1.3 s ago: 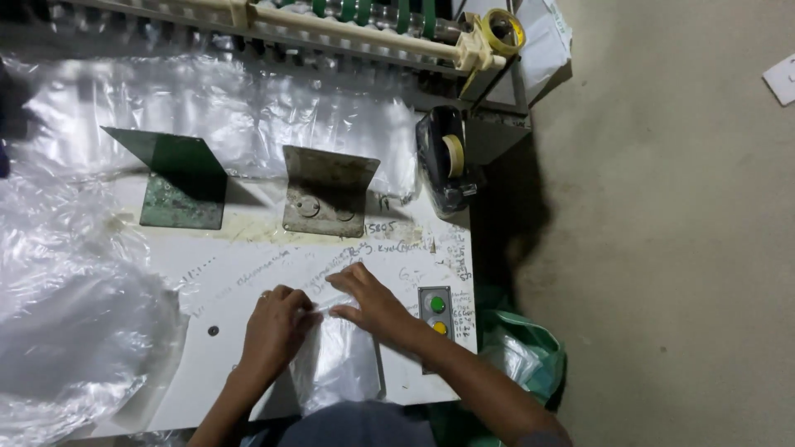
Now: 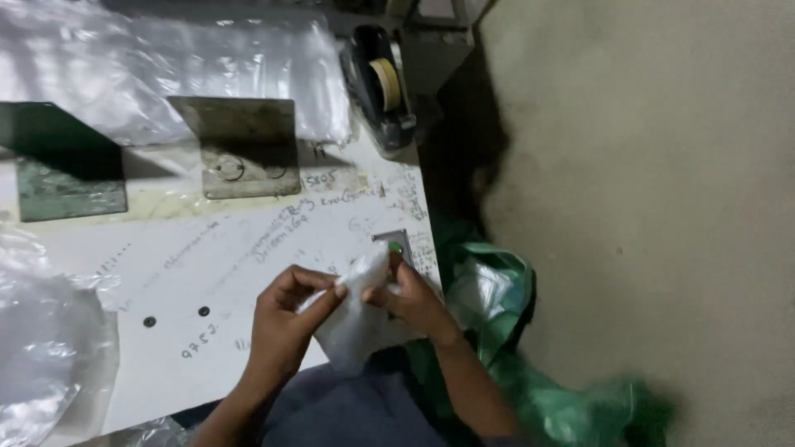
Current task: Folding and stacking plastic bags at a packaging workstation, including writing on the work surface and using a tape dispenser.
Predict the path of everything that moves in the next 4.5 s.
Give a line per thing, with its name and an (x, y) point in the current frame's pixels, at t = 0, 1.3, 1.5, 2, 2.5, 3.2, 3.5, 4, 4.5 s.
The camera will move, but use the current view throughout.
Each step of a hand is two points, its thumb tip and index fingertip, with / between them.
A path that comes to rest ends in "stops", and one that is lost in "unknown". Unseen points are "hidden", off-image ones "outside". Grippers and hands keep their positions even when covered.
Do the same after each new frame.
stack of clear plastic bags: (255, 72) (223, 55) (305, 42) (358, 132) (300, 378) (319, 343) (341, 218) (297, 294) (314, 285)
stack of clear plastic bags: (72, 67) outside outside (211, 273) (232, 254) stops
left hand: (340, 293)/(331, 293) outside outside (198, 253)/(174, 231) (298, 427)/(309, 397) (291, 356)/(266, 344) (282, 311)/(257, 275) (273, 309)/(270, 298) outside/(228, 446)
right hand: (362, 293)/(368, 268) (290, 70)/(304, 74) (341, 77)/(352, 63) (390, 129)/(410, 83) (365, 368)/(335, 369) (368, 332)/(324, 315) (344, 257)/(335, 244) (300, 327)/(301, 295) (291, 305)/(296, 273)

